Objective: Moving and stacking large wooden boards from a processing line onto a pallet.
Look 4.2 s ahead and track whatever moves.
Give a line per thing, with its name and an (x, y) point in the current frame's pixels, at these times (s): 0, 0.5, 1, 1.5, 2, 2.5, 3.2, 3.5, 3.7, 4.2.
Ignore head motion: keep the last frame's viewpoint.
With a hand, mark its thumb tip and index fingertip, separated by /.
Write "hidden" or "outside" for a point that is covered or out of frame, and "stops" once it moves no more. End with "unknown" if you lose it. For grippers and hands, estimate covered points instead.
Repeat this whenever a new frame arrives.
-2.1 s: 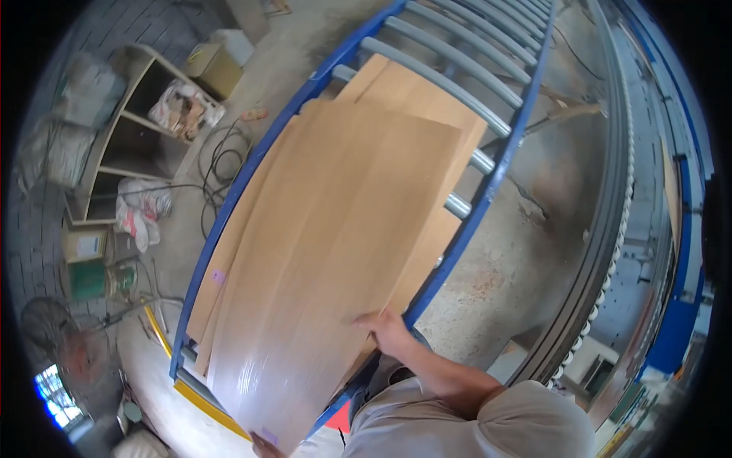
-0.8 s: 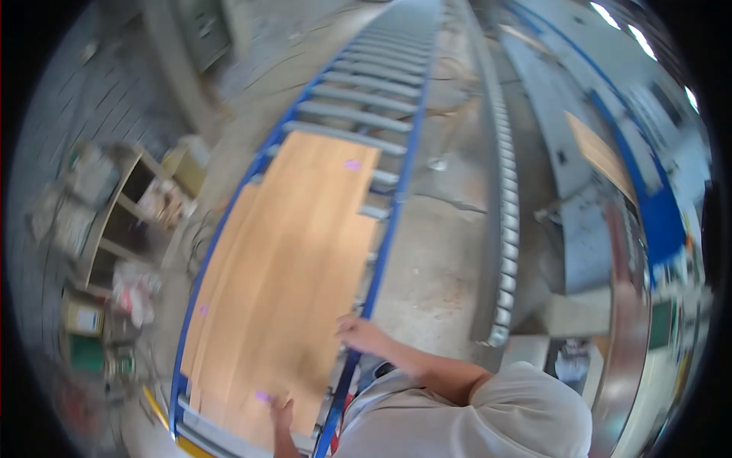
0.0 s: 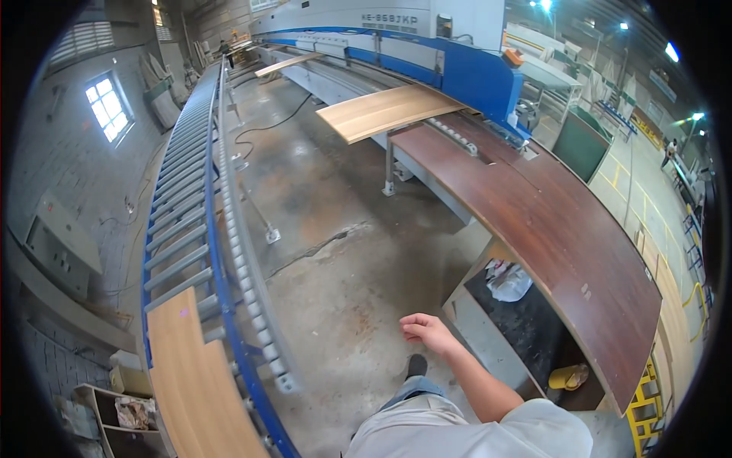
long light wooden board: (389, 111) (389, 111) (389, 111) (389, 111) (389, 111) (389, 111) (444, 211) (458, 218) (461, 219) (415, 229)
left hand: (328, 441)/(328, 441) (383, 281)/(379, 276) (548, 112)/(543, 130) (508, 91)/(506, 105) (444, 66)/(442, 78) (399, 202)/(392, 209) (379, 220)/(381, 226) (369, 224)/(372, 232) (361, 228)/(364, 237) (339, 244)/(337, 270)
right hand: (406, 326)/(402, 323) (512, 252)/(516, 242) (510, 255)/(514, 243) (511, 255)/(514, 241) (512, 256)/(515, 243) (514, 247)/(518, 243) (553, 183)/(560, 186) (553, 175)/(557, 185) (551, 175)/(554, 188) (546, 173)/(549, 182)

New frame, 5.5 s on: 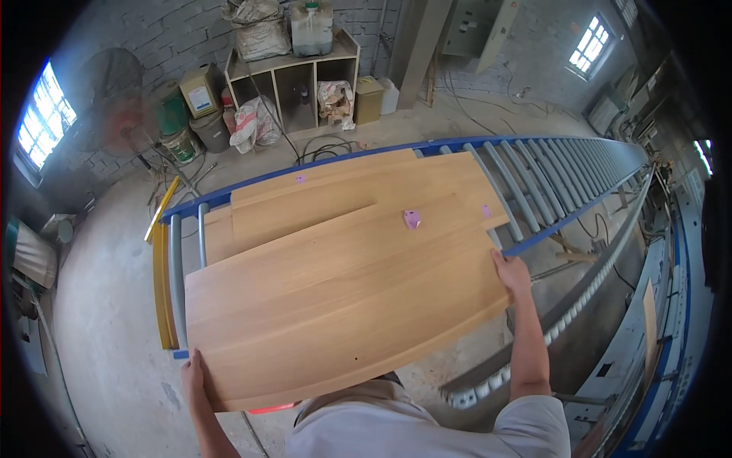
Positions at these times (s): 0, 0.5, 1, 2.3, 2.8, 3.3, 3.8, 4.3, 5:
long light wooden board: (343, 298) (360, 214) (379, 218) stops
left hand: (194, 349)/(199, 364) (232, 258)/(231, 280) (260, 268)/(245, 266) (343, 369)/(342, 365) (406, 405)/(401, 400) (434, 408)/(427, 403) (444, 396)/(438, 392) (453, 396)/(448, 389) (557, 409)/(545, 408)
right hand: (495, 252)/(502, 262) (472, 205)/(479, 221) (468, 209)/(474, 213) (469, 431)/(471, 421) outside outside outside outside outside

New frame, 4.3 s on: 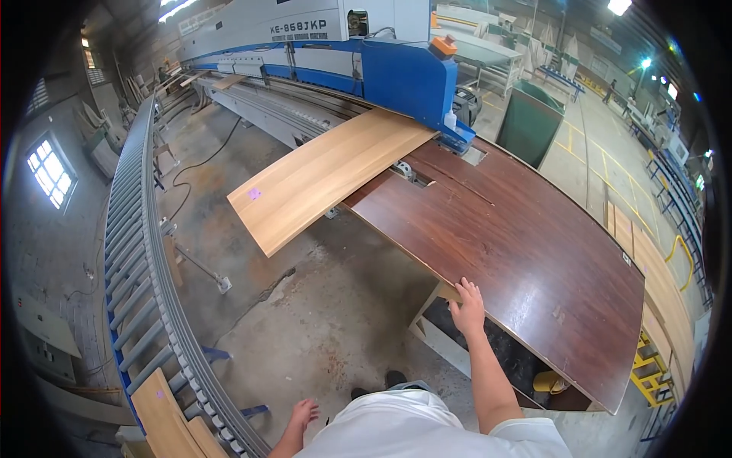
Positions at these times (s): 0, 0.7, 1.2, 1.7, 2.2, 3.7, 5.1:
long light wooden board: (329, 169) (329, 169) (362, 159) (396, 175) (417, 140) outside outside
left hand: (313, 400)/(312, 400) (279, 296)/(289, 299) (286, 283)/(294, 287) (279, 306)/(285, 309) (257, 333)/(258, 345) outside outside
right hand: (453, 301)/(459, 285) (460, 293)/(464, 283) (472, 246)/(475, 241) (486, 181)/(492, 179) (483, 163)/(487, 172) (188, 385)/(202, 368) (147, 399)/(155, 391)

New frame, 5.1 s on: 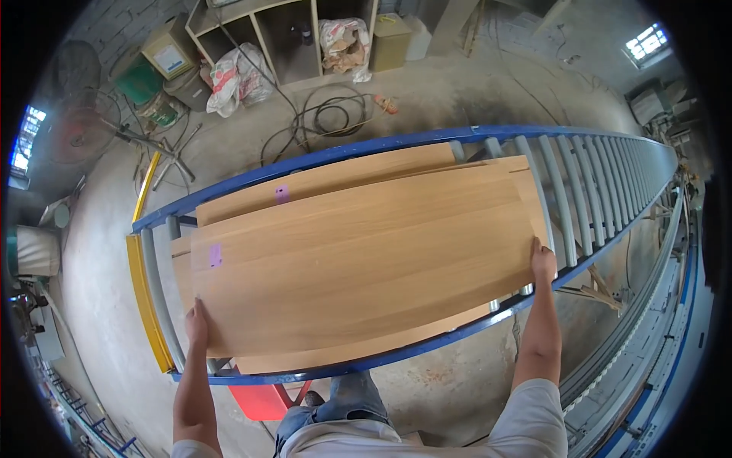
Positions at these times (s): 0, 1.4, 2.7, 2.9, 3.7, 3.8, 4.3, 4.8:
long light wooden board: (366, 261) (347, 264) (374, 275) stops
left hand: (195, 300)/(200, 309) (229, 328)/(230, 337) (270, 355)/(266, 340) (281, 383)/(279, 375) (337, 440)/(331, 436) (351, 439)/(347, 435) outside/(405, 457) outside
right hand: (538, 238)/(538, 251) (460, 253)/(478, 238) (323, 403)/(320, 392) (335, 427)/(336, 419) outside outside outside outside

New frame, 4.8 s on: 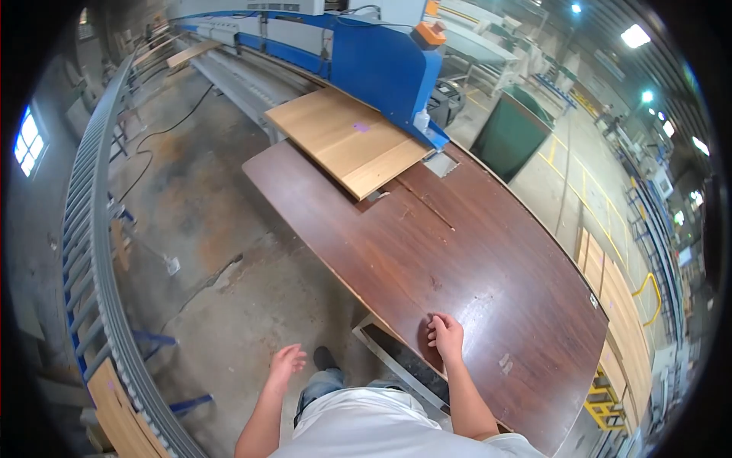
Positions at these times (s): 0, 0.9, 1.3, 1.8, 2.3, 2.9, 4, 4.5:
square light wooden board: (347, 137) (399, 165) (417, 183) (450, 209) (476, 257) (427, 272) hidden hidden
left hand: (296, 350)/(299, 347) (378, 224)/(380, 228) (387, 230)/(390, 233) (406, 263)/(403, 266) (389, 317)/(390, 319) (337, 329)/(340, 330) unknown
right hand: (435, 319)/(431, 316) (439, 323)/(437, 319) (466, 340)/(464, 336) (482, 309)/(477, 308) (516, 306)/(503, 307) (489, 282)/(481, 294) outside/(156, 450) outside

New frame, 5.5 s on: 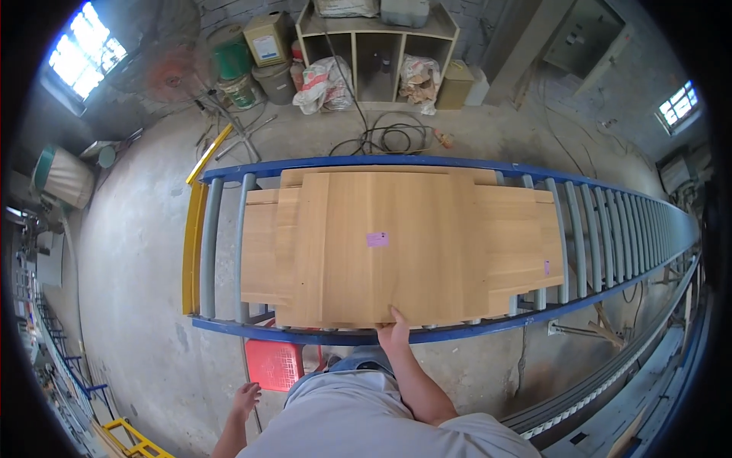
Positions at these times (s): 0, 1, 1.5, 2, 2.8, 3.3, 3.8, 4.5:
square light wooden board: (389, 244) (391, 244) (391, 245) (413, 251) (413, 251) (413, 251) (413, 251) hidden
left hand: (256, 386)/(258, 385) (262, 362)/(264, 359) (266, 369)/(268, 367) (274, 377)/(277, 377) (347, 416)/(344, 413) outside outside outside
right hand: (395, 307)/(394, 302) (391, 306)/(389, 307) (394, 303)/(390, 306) (356, 361)/(361, 353) outside outside outside outside

